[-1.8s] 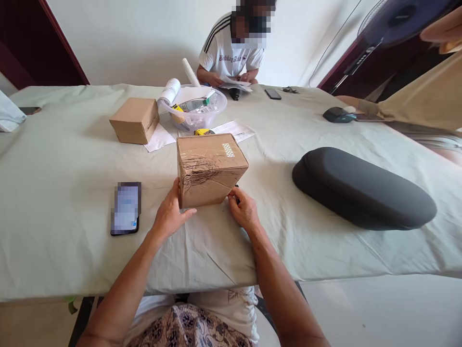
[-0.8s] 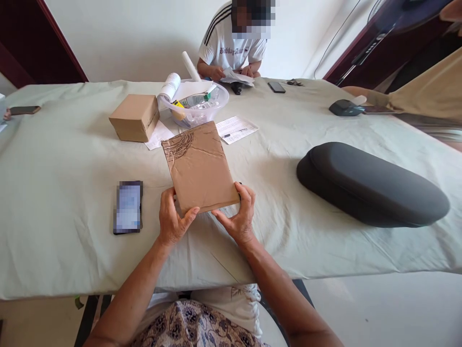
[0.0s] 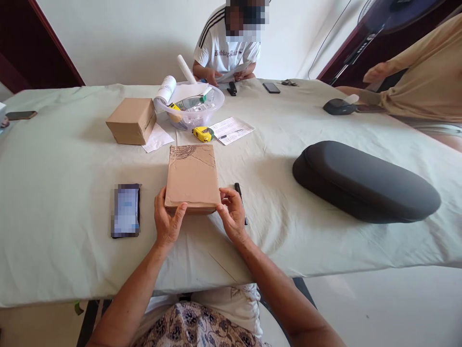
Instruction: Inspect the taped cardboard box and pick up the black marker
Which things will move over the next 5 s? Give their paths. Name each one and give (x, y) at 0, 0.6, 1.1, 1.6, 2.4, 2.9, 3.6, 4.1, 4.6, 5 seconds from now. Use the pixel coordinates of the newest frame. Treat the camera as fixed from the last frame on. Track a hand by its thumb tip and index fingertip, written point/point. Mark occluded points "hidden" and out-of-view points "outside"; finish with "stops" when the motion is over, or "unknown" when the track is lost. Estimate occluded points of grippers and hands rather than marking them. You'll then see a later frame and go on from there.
taped cardboard box with scribbles: (193, 178) (191, 179) (195, 178) (187, 174) (197, 176) (199, 179) (181, 176) (191, 175) (195, 175) (197, 176)
left hand: (184, 202)/(168, 187) (180, 199)/(168, 187) (177, 200)/(170, 189) (176, 197)/(165, 186) (182, 214)/(173, 186) (204, 216)/(178, 190) (175, 204)/(157, 186) (158, 195)/(160, 187) (159, 197)/(171, 192) (164, 194)/(171, 191)
right hand: (216, 203)/(218, 192) (216, 203)/(216, 189) (222, 199)/(217, 186) (211, 203)/(216, 183) (222, 205)/(216, 197) (207, 217)/(220, 206) (206, 209)/(206, 192) (217, 204)/(214, 190) (218, 200)/(216, 190) (221, 201)/(218, 195)

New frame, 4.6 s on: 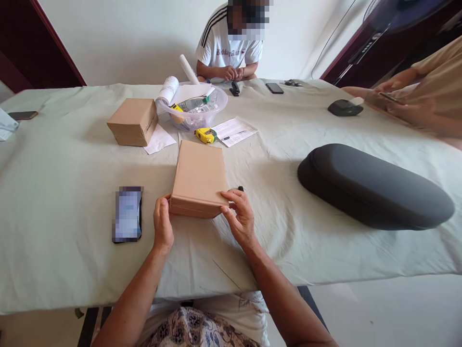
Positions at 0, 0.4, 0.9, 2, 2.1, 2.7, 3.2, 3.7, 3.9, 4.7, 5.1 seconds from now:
taped cardboard box with scribbles: (199, 179) (200, 180) (204, 171) (199, 180) (201, 181) (191, 189) (191, 190) (196, 190) (196, 187) (203, 192) (198, 192)
left hand: (161, 201)/(173, 196) (166, 198)/(173, 195) (176, 214)/(172, 188) (194, 214)/(186, 194) (199, 219)/(195, 200) (168, 214)/(148, 201) (176, 203)/(158, 187) (158, 205)/(157, 188) (159, 208)/(155, 190) (168, 204)/(155, 187) (179, 205)/(161, 188)
right hand: (222, 206)/(220, 194) (226, 207)/(222, 200) (223, 201)/(224, 193) (236, 191)/(233, 176) (237, 185)/(231, 170) (198, 203)/(196, 192) (193, 200)/(199, 194) (242, 195)/(235, 189) (241, 200)/(238, 193) (234, 202)/(240, 199) (220, 207)/(240, 191)

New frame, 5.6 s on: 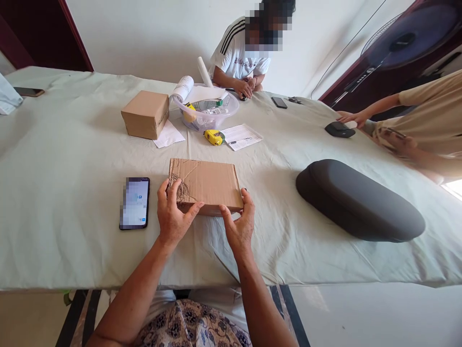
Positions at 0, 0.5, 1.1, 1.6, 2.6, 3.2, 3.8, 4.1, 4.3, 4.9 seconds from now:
taped cardboard box with scribbles: (205, 186) (199, 183) (204, 183) (212, 196) (209, 182) (207, 183) (207, 178) stops
left hand: (202, 201)/(179, 181) (181, 192)/(172, 178) (178, 197)/(170, 181) (166, 192)/(155, 170) (199, 199)/(177, 182) (210, 203)/(178, 184) (179, 195)/(176, 185) (178, 196)/(169, 183) (178, 197)/(167, 182) (194, 196)/(165, 180)
right hand: (221, 204)/(240, 189) (235, 190)/(232, 184) (241, 187)/(236, 172) (252, 193)/(250, 187) (225, 201)/(244, 192) (217, 201)/(242, 196) (246, 197)/(243, 190) (243, 195)/(246, 186) (242, 194)/(248, 182) (227, 193)/(242, 184)

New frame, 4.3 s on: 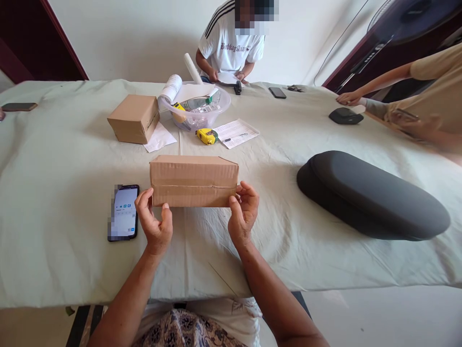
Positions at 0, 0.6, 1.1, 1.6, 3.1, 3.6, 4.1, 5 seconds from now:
taped cardboard box with scribbles: (193, 181) (196, 182) (191, 184) (190, 180) (191, 176) (192, 179) (194, 191) (190, 192)
left hand: (164, 205)/(151, 190) (180, 203)/(151, 188) (181, 201)/(152, 185) (159, 200)/(152, 186) (166, 201)/(150, 190) (158, 200)/(153, 188) (148, 198)/(151, 196) (180, 209)/(143, 191)
right hand: (232, 197)/(238, 184) (216, 197)/(234, 186) (215, 198)/(227, 183) (226, 197)/(228, 182) (229, 195)/(230, 185) (232, 191)/(228, 186) (243, 190)/(235, 195) (206, 209)/(231, 191)

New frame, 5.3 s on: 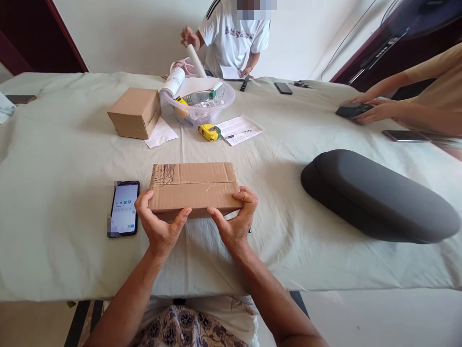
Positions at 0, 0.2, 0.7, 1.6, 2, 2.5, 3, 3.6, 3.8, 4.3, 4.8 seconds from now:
taped cardboard box with scribbles: (194, 189) (193, 187) (192, 185) (200, 191) (195, 185) (183, 177) (196, 162) (195, 164) stops
left hand: (189, 208)/(152, 190) (173, 205)/(150, 190) (159, 204)/(146, 185) (163, 201)/(156, 196) (176, 199)/(156, 199) (169, 192)/(145, 178) (212, 191)/(206, 170) (189, 179)/(193, 166) (190, 179)/(190, 163) (181, 182)/(182, 164) (183, 186)/(184, 166)
right hand: (208, 207)/(233, 196) (231, 201)/(233, 194) (237, 199)/(239, 187) (241, 195)/(244, 187) (211, 199)/(229, 188) (210, 203)/(218, 195) (195, 207)/(206, 207) (201, 204)/(207, 201) (209, 199)/(232, 168) (206, 177)/(212, 163) (210, 176)/(213, 163)

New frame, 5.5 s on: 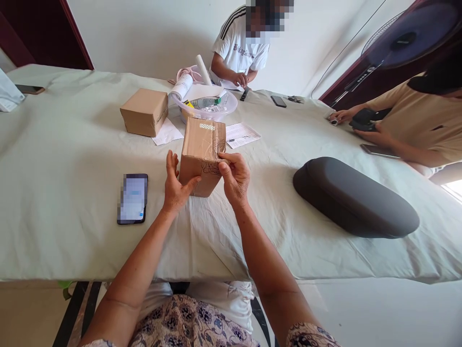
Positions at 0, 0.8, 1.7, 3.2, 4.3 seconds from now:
black marker: (245, 203) (245, 203) (245, 203) (237, 203) (259, 186)
right hand: (221, 162)/(217, 156) (214, 158)/(213, 158) (202, 170)/(215, 156) (232, 189)/(227, 185) (228, 179)/(227, 178)

